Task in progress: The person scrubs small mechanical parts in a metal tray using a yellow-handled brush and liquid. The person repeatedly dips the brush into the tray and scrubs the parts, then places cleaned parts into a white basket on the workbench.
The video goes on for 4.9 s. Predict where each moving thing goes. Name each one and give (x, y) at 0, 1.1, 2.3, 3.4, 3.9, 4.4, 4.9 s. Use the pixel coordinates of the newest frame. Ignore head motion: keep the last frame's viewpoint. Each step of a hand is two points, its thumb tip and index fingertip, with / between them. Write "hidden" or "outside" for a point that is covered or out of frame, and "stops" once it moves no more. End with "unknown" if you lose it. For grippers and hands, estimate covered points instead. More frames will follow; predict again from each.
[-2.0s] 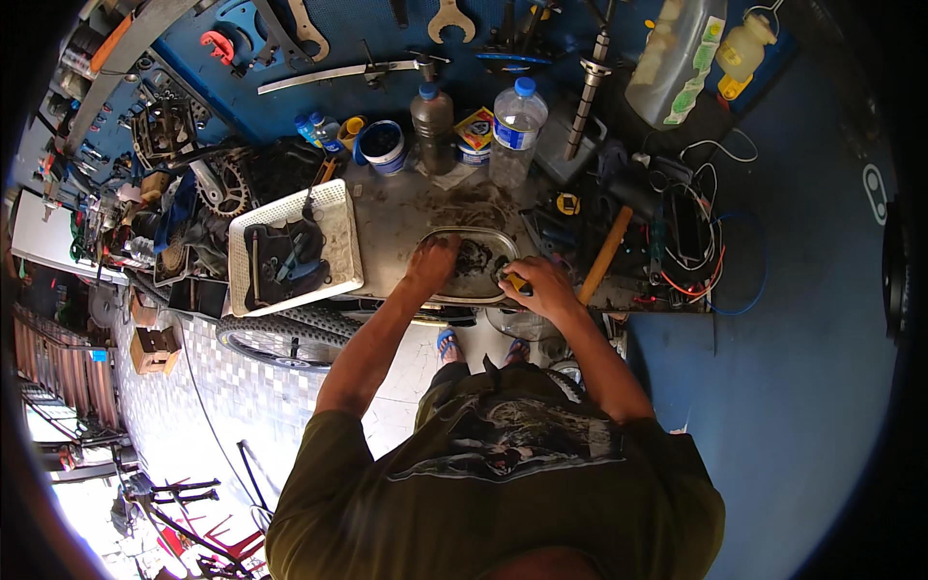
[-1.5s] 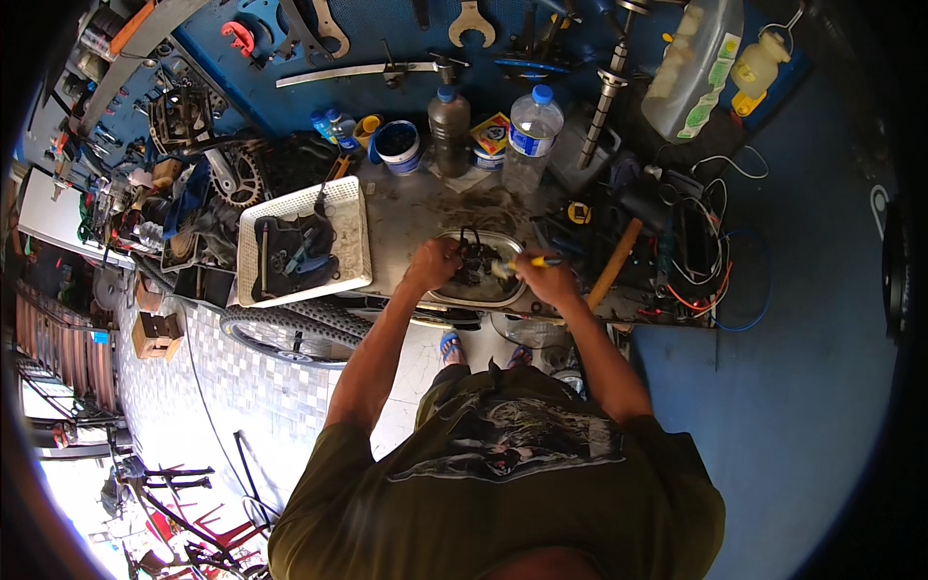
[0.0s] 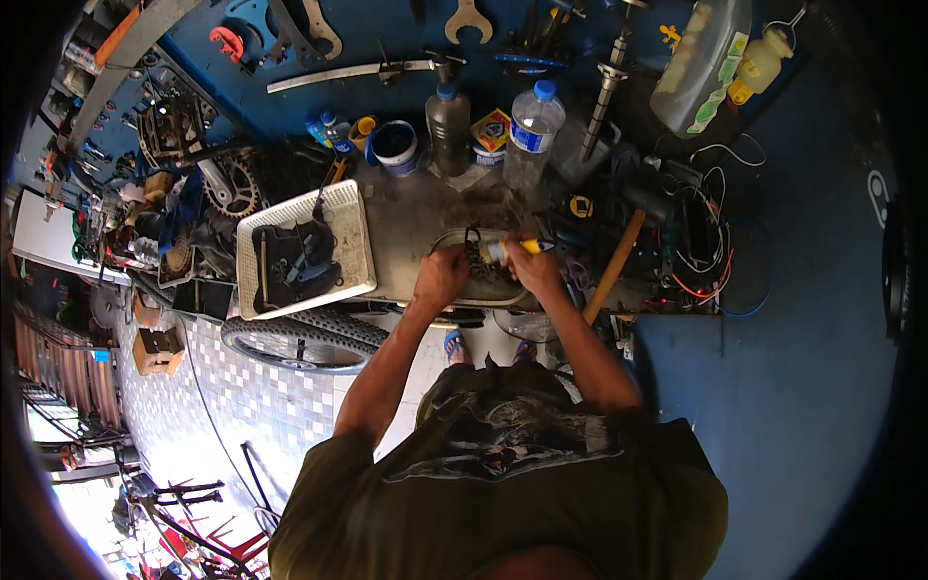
yellow-handled brush: (519, 248) (514, 251) (518, 259) (520, 269) (528, 267) (537, 247) (526, 272)
black derailleur cage piece: (473, 251) (471, 250) (456, 237) (454, 237) (447, 225) (452, 232) (469, 242)
left hand: (462, 257)/(462, 252) (469, 257)/(469, 254) (452, 239)/(454, 227) (446, 239)/(449, 235) (441, 228)/(442, 222) (448, 227)/(446, 219) (476, 249)/(462, 212)
right hand: (504, 238)/(504, 247) (490, 244)/(495, 249) (499, 243)/(501, 255) (494, 265)/(501, 269) (503, 254)/(510, 263) (515, 244)/(521, 248) (511, 275)/(520, 268)

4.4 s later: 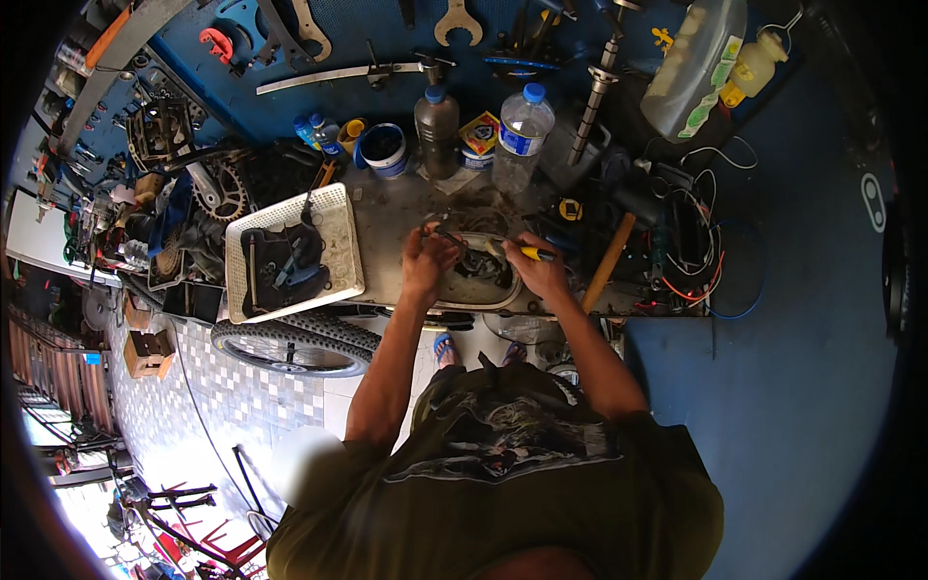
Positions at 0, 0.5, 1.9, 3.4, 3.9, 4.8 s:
yellow-handled brush: (526, 251) (515, 276) (511, 252) (476, 232) (464, 236) (480, 224)
black derailleur cage piece: (441, 236) (459, 246) (463, 244) (419, 241) (376, 235) (408, 242)
left hand: (437, 231)/(434, 222) (465, 253)/(451, 216) (459, 256)/(462, 261) (414, 239)/(413, 235) (398, 238)/(386, 234) (418, 235)/(418, 234)
right hand: (504, 247)/(510, 252) (500, 279)/(509, 271) (486, 246)/(495, 248) (450, 238)/(455, 238) (438, 238)/(445, 236) (452, 221)/(463, 225)

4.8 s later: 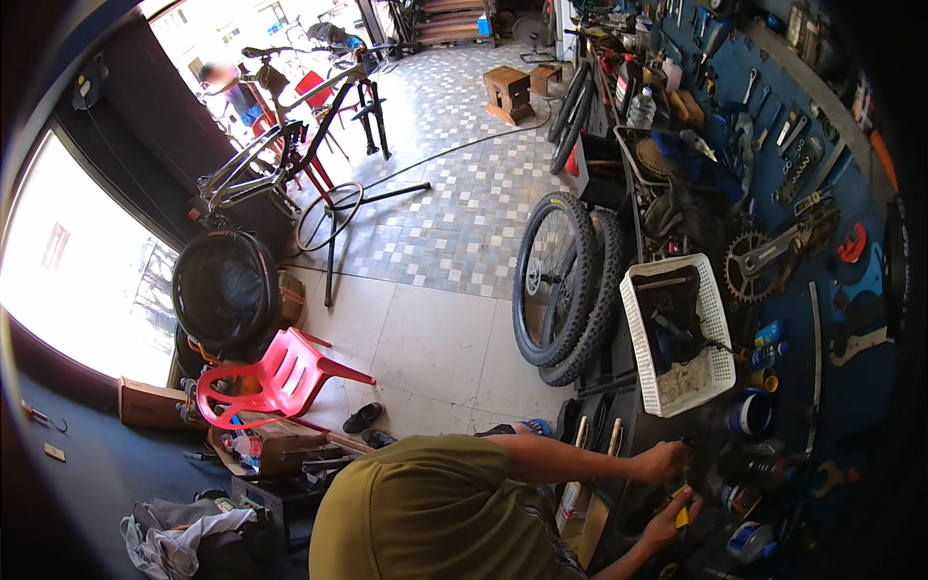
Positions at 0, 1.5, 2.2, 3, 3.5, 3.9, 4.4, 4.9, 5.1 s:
yellow-handled brush: (682, 510) (649, 553) outside (619, 579) outside (619, 568) (628, 550) (622, 539) (633, 540)
black derailleur cage piece: (686, 458) (684, 495) (719, 407) (697, 357) stops
left hand: (685, 459)/(684, 456) (678, 492)/(679, 489) (695, 408)/(708, 411) (693, 438)/(703, 440) (624, 497)/(638, 506) (631, 479)/(634, 482) (638, 501)/(647, 496) (646, 505)/(651, 506) (647, 495)/(653, 495)
right hand: (690, 489)/(682, 494) (658, 533)/(655, 534) (633, 574)/(628, 576) (629, 567)/(631, 571) (623, 570)/(624, 574) (628, 558)/(628, 562) (634, 539)/(634, 544) (623, 532)/(631, 536) (637, 527)/(638, 528)

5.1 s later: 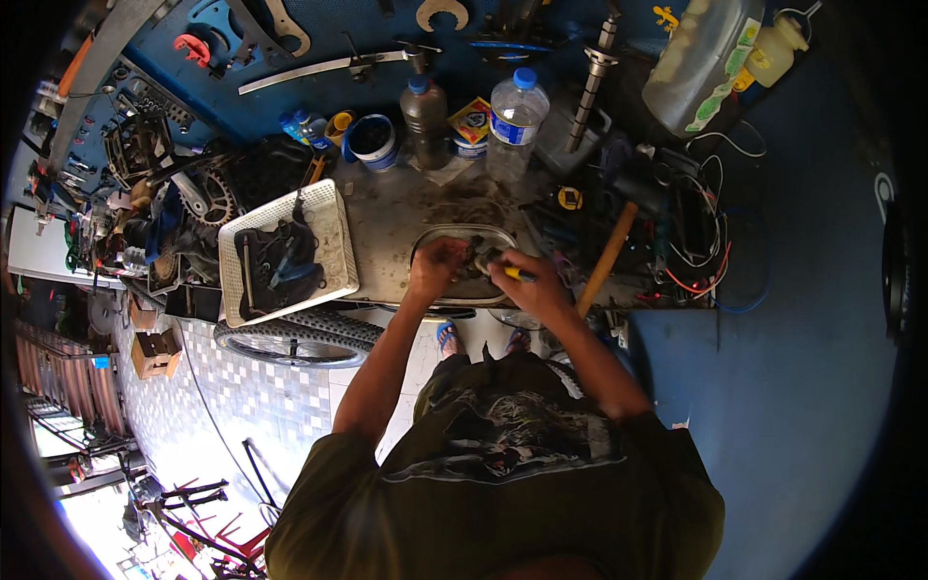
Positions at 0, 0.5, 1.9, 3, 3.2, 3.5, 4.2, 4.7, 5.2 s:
yellow-handled brush: (510, 271) (514, 256) (522, 272) (510, 258) (512, 256) (509, 261) (544, 263) (541, 265) (533, 267)
small dark pulley wheel: (474, 248) (467, 246) (462, 246) (465, 254) (461, 261) (466, 259) (472, 247) (316, 252) hidden
left hand: (464, 255)/(466, 247) (461, 257)/(460, 237) (457, 240)/(461, 233) (452, 253)/(453, 241) (449, 249)/(454, 250) (458, 248)/(464, 258) (484, 261)/(480, 256) (331, 256)/(325, 257) (425, 251)/(427, 238)
right hand: (491, 274)/(496, 267) (490, 256)/(494, 252) (508, 275)/(518, 266) (493, 257)/(503, 252) (495, 254)/(503, 253) (481, 257)/(486, 256) (528, 258)/(532, 256) (527, 264)/(531, 259) (518, 265)/(523, 261)

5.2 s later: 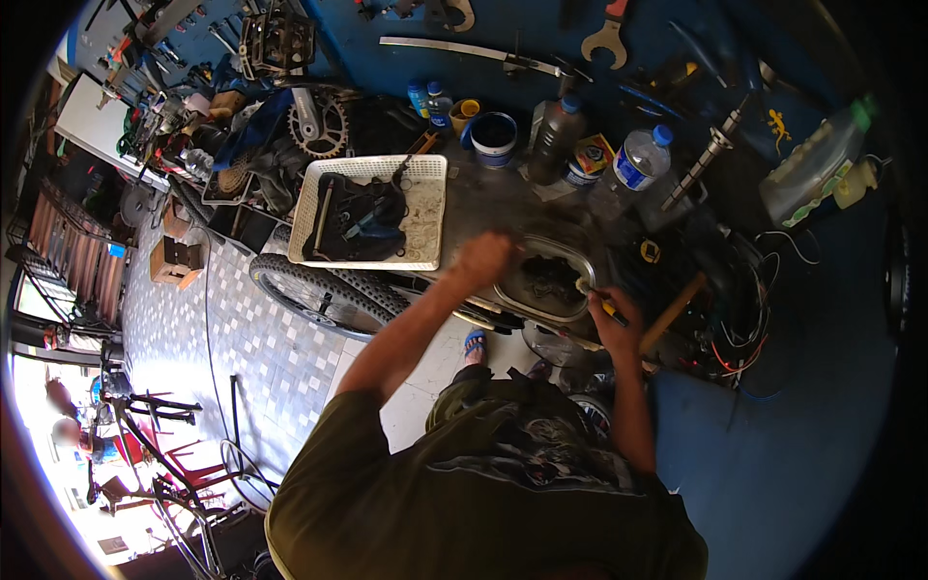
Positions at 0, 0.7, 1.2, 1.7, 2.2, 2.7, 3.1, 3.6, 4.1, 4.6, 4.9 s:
yellow-handled brush: (603, 302) (600, 305) (588, 280) (588, 285) (591, 290) (598, 294) (608, 303) (594, 299) (586, 297) stops
small metal washer: hidden (526, 265) (542, 263) (542, 269) (544, 271) (535, 248) (413, 178) hidden hidden hidden hidden
small metal bushing: hidden hidden hidden hidden hidden hidden hidden hidden (557, 270) (528, 304) (542, 274)
left hand: (506, 255)/(510, 244) (524, 268)/(533, 253) (538, 263)/(538, 247) (538, 266)/(541, 255) (544, 271)/(546, 275) (537, 260)/(539, 260) (439, 188)/(430, 183) (539, 282)/(547, 276) (552, 282)/(554, 271) (524, 312)/(527, 306) (534, 275)/(540, 270)
right hand: (591, 295)/(596, 293) (589, 300)/(595, 296) (570, 269)/(574, 269) (572, 281)/(578, 279) (573, 279)/(577, 279) (585, 289)/(589, 287) (594, 295)/(597, 294) (582, 295)/(590, 290) (575, 295)/(584, 288) stops

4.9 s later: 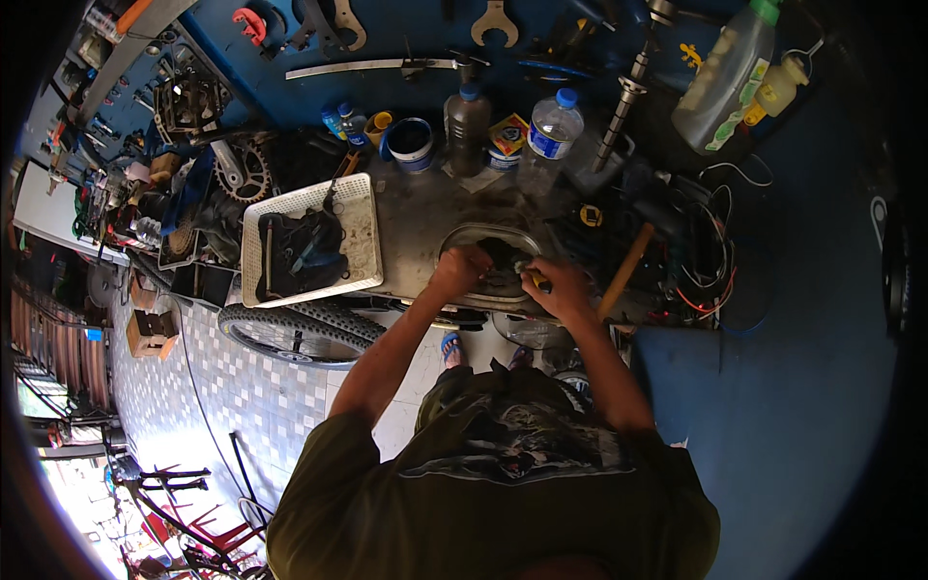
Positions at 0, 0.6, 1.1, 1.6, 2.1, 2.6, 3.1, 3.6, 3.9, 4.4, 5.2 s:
yellow-handled brush: (535, 278) (525, 272) (535, 274) (532, 260) (534, 264) (538, 262) (551, 259) (561, 270) (552, 264) (552, 255) (540, 263)
small metal bushing: (489, 264) (490, 253) (494, 257) (493, 257) (494, 254) (497, 255) (493, 230) (414, 222) (356, 224) hidden hidden
left hand: (481, 267)/(487, 261) (480, 253)/(481, 239) (487, 251)/(490, 243) (489, 263)/(490, 242) (488, 255)/(490, 246) (491, 253)/(490, 246) (494, 238)/(492, 223) (421, 222)/(419, 221) (366, 223)/(363, 223) (523, 302)/(524, 262) (460, 296)/(461, 293)
right hand: (522, 276)/(532, 269) (506, 263)/(514, 261) (521, 275)/(532, 268) (514, 253)/(519, 256) (514, 258)/(519, 260) (513, 254)/(517, 256) (534, 256)/(538, 257) (546, 263)/(548, 263) (538, 259)/(542, 259) (535, 250)/(541, 248) (524, 262)/(528, 261)

